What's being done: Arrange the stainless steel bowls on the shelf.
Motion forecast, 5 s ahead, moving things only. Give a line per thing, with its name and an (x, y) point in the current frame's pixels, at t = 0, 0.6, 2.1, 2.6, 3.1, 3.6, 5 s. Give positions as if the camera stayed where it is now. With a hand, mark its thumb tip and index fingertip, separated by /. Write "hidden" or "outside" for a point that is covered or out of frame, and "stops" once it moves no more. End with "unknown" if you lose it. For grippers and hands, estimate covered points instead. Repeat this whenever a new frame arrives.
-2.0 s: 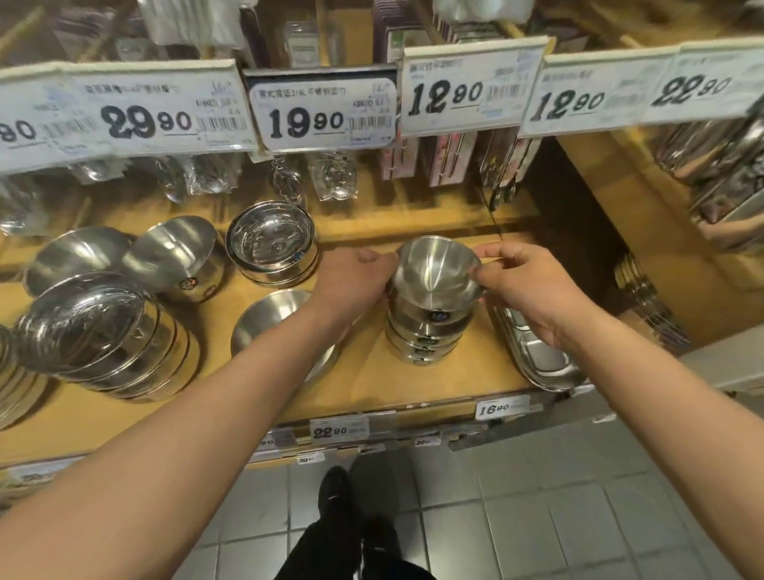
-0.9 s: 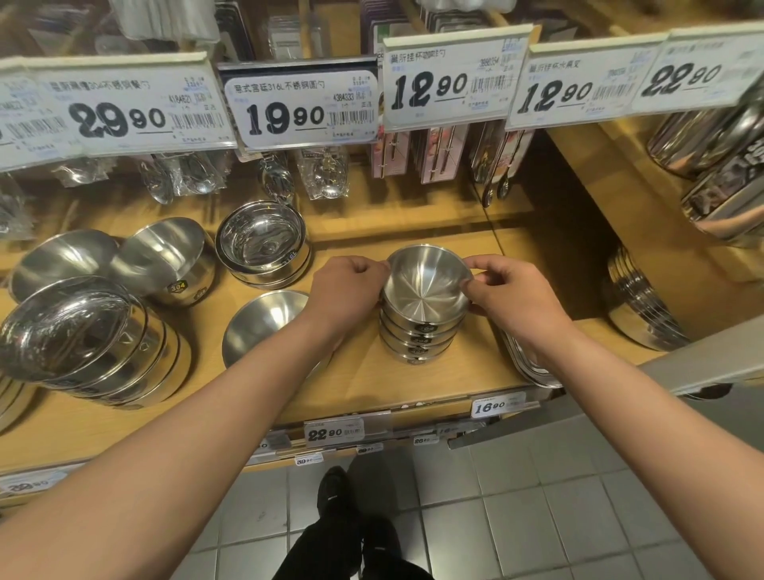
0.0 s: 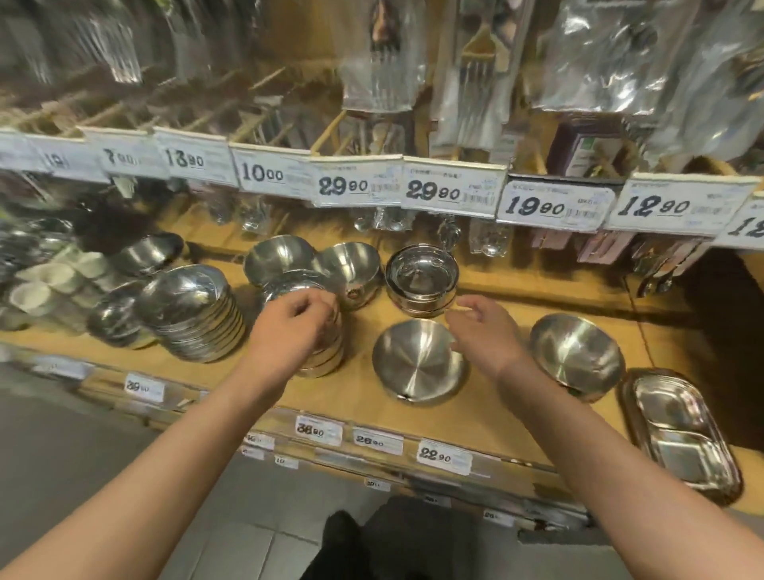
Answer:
medium polished steel bowl: (421, 273) (424, 272) (388, 267) (291, 256) (300, 255) (320, 257) (311, 350)
large polished steel bowl: (421, 297) (421, 297) hidden (426, 283) (431, 287) (441, 295) (454, 336)
left hand: (327, 300)/(338, 311) (251, 270)/(264, 271) (351, 273)/(351, 270) (257, 261)/(264, 260) (264, 259)/(271, 262) (281, 266)/(288, 265) (267, 371)/(284, 370)
right hand: (446, 305)/(450, 298) (432, 288)/(447, 295) (449, 266)/(449, 271) (431, 288)/(439, 306) (453, 297)/(454, 300) (467, 312)/(468, 318) (494, 365)/(485, 355)

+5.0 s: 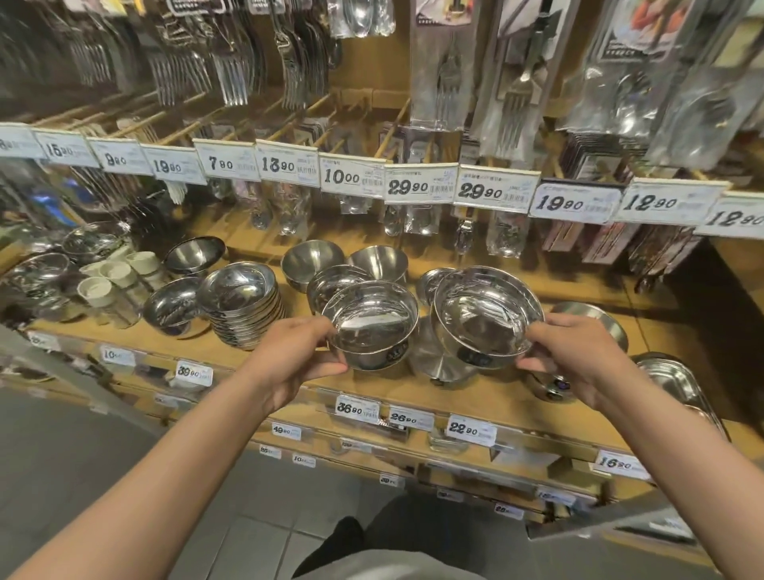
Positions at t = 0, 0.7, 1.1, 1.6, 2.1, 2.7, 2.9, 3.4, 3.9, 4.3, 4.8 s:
medium polished steel bowl: (371, 323) (270, 282) (317, 268) (341, 271) (347, 283) stops
large polished steel bowl: (486, 316) (444, 292) (427, 289) (433, 290) (434, 293) (434, 296) (434, 297) (445, 302) (460, 305) (395, 342) (195, 381)
left hand: (336, 339)/(350, 339) (233, 301)/(239, 298) (278, 263)/(283, 266) (307, 250)/(298, 260) (311, 266)/(312, 277) (311, 268)/(311, 279) (313, 268)/(310, 276) (311, 259)/(309, 274) (324, 270)/(333, 267) (343, 313)/(358, 330) (152, 363)/(172, 370)
right hand: (522, 337)/(514, 330) (477, 321)/(470, 314) (456, 310)/(454, 304) (465, 317)/(460, 312) (461, 317)/(458, 314) (461, 319)/(458, 316) (464, 322)/(460, 318) (477, 330)/(473, 327) (490, 331)/(487, 327) (444, 353)/(429, 353) (259, 392)/(237, 384)

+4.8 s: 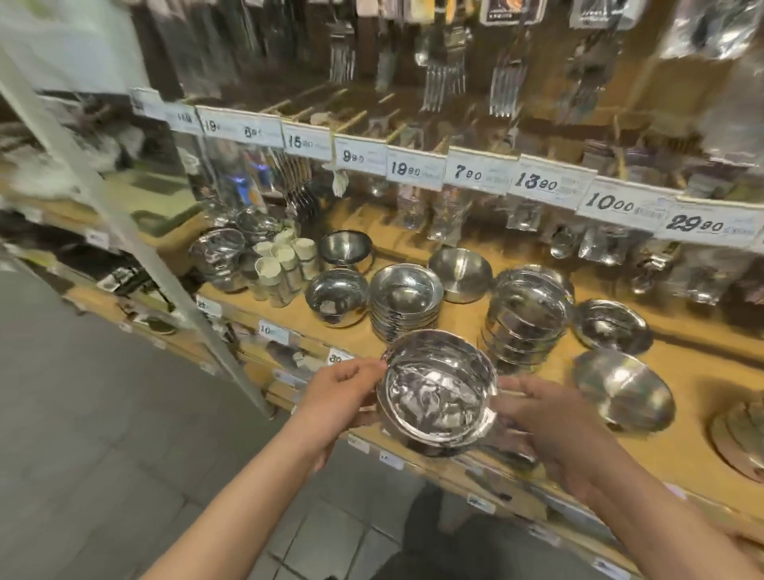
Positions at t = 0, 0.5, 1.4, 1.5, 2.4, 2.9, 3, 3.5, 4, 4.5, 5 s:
large polished steel bowl: (437, 391) (333, 335) (346, 292) (345, 293) (342, 295) (340, 295) (341, 295) (336, 311) stops
large polished steel bowl: (346, 259) (346, 259) (346, 259) (346, 259) (346, 259) (346, 259) (346, 259) (346, 259) (346, 259) (350, 252) (365, 229)
small brushed steel bowl: (345, 249) (345, 249) (345, 249) (345, 249) (345, 249) (345, 249) (345, 249) (345, 249) (345, 249) (347, 246) (365, 220)
left hand: (383, 362)/(396, 372) (275, 312)/(286, 317) (305, 279)/(310, 281) (305, 280)/(311, 280) (309, 270)/(316, 267) (307, 277)/(316, 267) (307, 277)/(317, 267) (297, 236)/(304, 228) (275, 229)/(282, 228) (272, 230)/(279, 223) (305, 211)/(310, 208)
right hand: (485, 412)/(474, 401) (356, 334)/(352, 329) (364, 277)/(361, 280) (361, 277)/(356, 282) (343, 302)/(347, 300) (343, 304)/(341, 297) (344, 304)/(347, 299) (353, 255)/(369, 252) (354, 251)/(362, 258) (363, 260)/(365, 260) (379, 231)/(383, 236)

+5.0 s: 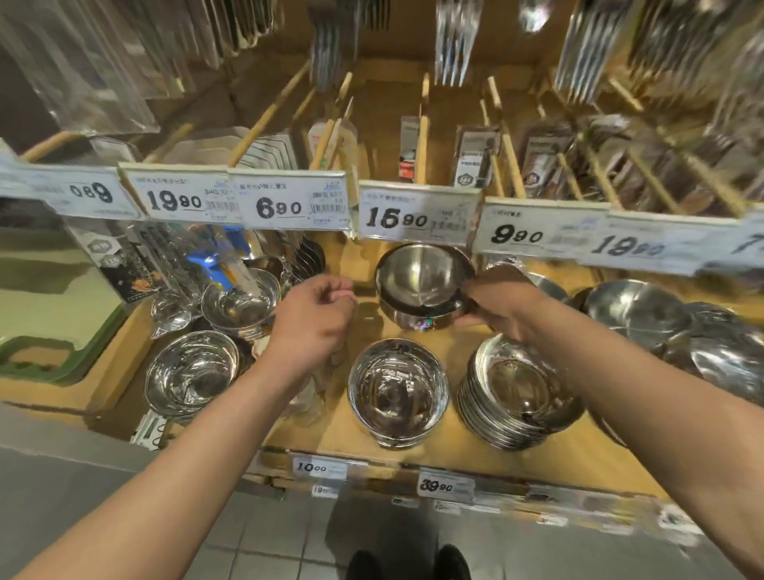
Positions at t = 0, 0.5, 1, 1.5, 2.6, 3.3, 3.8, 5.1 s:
large polished steel bowl: (424, 291) (402, 348) (395, 358) (398, 374) (407, 385) (407, 384) (399, 390) (399, 390)
small brushed steel bowl: (423, 277) (399, 335) (387, 347) (348, 328) (378, 357) (373, 357) (465, 361) outside
left hand: (350, 298)/(361, 292) (369, 321)/(367, 303) (350, 320)/(355, 319) (301, 327)/(312, 316) (337, 347)/(343, 342) (329, 348)/(338, 343) (424, 336)/(428, 328) outside
right hand: (451, 292)/(453, 295) (443, 351)/(442, 359) (434, 359)/(434, 364) (432, 374)/(432, 383) (445, 390)/(443, 387) (443, 378)/(450, 398) (518, 355)/(497, 356) outside

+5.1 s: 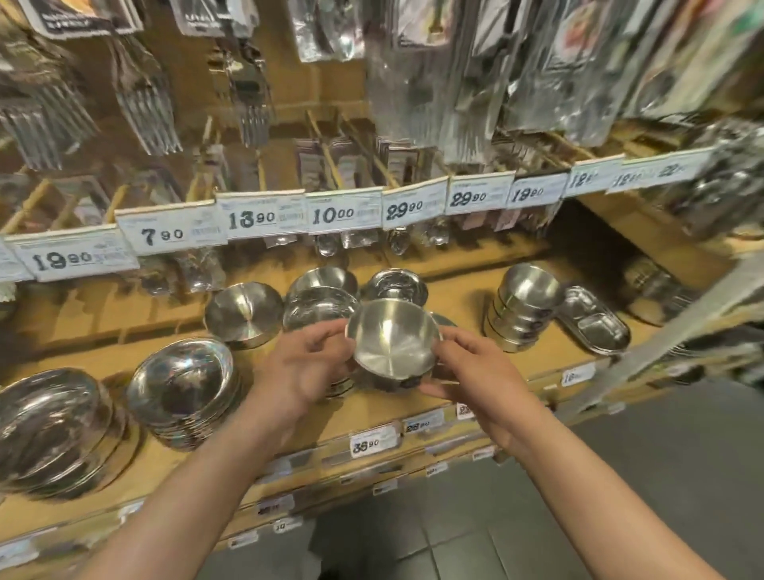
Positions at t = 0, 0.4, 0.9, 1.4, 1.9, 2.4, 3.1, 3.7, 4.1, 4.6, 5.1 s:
small brushed steel bowl: (393, 342) (499, 311) (560, 260) (549, 271) stops
left hand: (360, 339)/(370, 325) (469, 314)/(477, 292) (531, 269)/(528, 265) (516, 279)/(522, 274) (507, 277)/(514, 273) (504, 277)/(511, 272) (507, 279)/(510, 280) (499, 296)/(507, 304) (508, 293)/(515, 301) (475, 306)/(484, 309) (404, 343)/(412, 344)
right hand: (429, 344)/(417, 333) (526, 317)/(513, 313) (578, 259)/(565, 262) (563, 274)/(551, 269) (555, 280)/(547, 273) (558, 279)/(550, 273) (558, 277)/(549, 272) (556, 284)/(545, 289) (559, 282)/(555, 285) (548, 339)/(540, 348) (463, 329)/(457, 332)

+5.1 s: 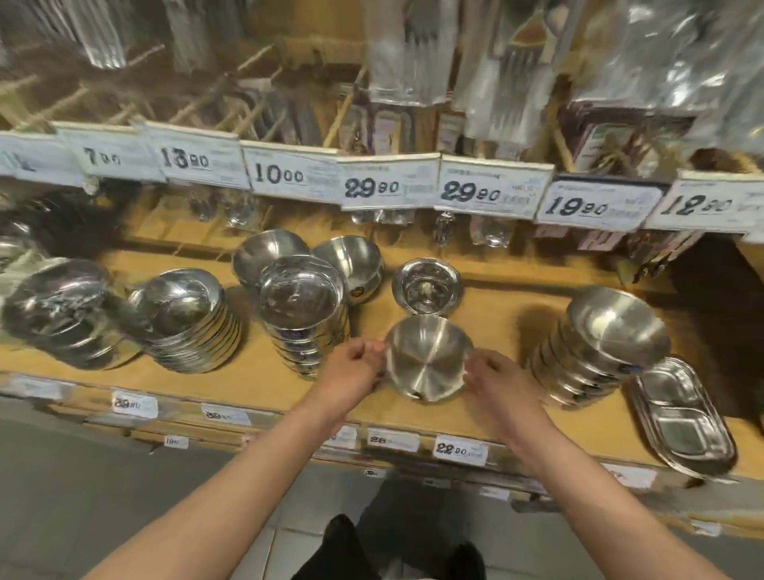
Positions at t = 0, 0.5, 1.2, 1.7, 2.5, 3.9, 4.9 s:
shallow wide-rimmed steel bowl: (427, 288) (427, 288) (433, 282) (436, 311) (264, 301) (311, 300) (326, 400)
medium brushed steel bowl: (349, 267) (349, 267) (349, 267) (349, 267) (349, 267) (427, 339) (429, 351)
left hand: (384, 349)/(392, 354) (396, 360)/(396, 353) (382, 348)/(389, 332) (392, 326)/(396, 327) (214, 312)/(242, 317) (268, 303)/(284, 308) (286, 408)/(297, 417)
right hand: (465, 359)/(456, 359) (461, 284)/(461, 288) (452, 304)/(451, 296) (466, 328)/(458, 316) (375, 272)/(387, 273) (447, 357)/(459, 353) (463, 360)/(466, 359)

